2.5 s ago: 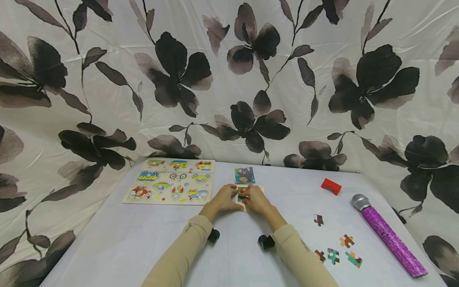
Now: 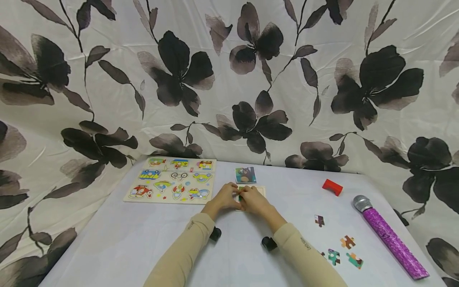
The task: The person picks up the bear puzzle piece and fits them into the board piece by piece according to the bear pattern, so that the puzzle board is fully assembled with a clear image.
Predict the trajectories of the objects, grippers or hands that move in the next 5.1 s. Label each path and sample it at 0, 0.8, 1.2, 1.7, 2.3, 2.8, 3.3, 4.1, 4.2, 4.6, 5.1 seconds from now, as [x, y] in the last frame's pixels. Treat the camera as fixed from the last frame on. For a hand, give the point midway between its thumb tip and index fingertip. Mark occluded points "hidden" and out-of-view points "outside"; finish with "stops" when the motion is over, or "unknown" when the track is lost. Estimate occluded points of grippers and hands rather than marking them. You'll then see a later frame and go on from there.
brown and teal jigsaw piece: [240, 195] [242, 197] [243, 196] [258, 199] [258, 199] [263, 184] [259, 193] [258, 199] stops
dark brown and pale lilac jigsaw piece: [319, 220] [319, 220] [319, 220] [319, 220] [319, 220] [319, 220] [319, 220] [319, 220] [319, 218] [316, 208] [291, 176]
right hand: [234, 198] [237, 199] [236, 197] [252, 190] [251, 198] [257, 183] [255, 188] [306, 210] [310, 216] [307, 207] [287, 175]

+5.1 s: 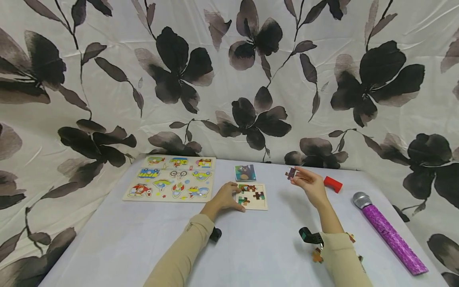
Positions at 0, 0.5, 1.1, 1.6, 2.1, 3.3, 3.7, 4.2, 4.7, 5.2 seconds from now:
dark brown and pale lilac jigsaw piece: [291, 173] [269, 177] [260, 187] stops
right hand: [287, 173] [265, 176] [253, 183] [248, 187] stops

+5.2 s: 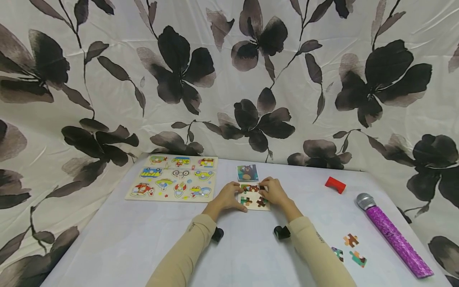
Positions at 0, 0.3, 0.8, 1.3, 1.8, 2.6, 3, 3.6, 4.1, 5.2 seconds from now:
brown and teal jigsaw piece: [263, 202] [263, 202] [263, 202] [263, 202] [263, 202] [264, 200] [269, 191] [265, 197] stops
right hand: [252, 187] [252, 188] [253, 188] [251, 189] [254, 189] [253, 199] [261, 185] [255, 195] stops

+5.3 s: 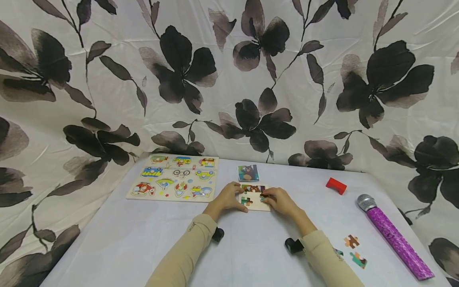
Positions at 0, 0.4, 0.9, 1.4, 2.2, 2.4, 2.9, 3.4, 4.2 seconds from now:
brown and teal jigsaw piece: [265, 197] [266, 196] [273, 180] [272, 180] [271, 180] [266, 188] [264, 196] [271, 191] [261, 194]
right hand: [256, 195] [259, 195] [264, 178] [264, 179] [261, 178] [257, 185] [255, 194] [261, 188] [253, 196]

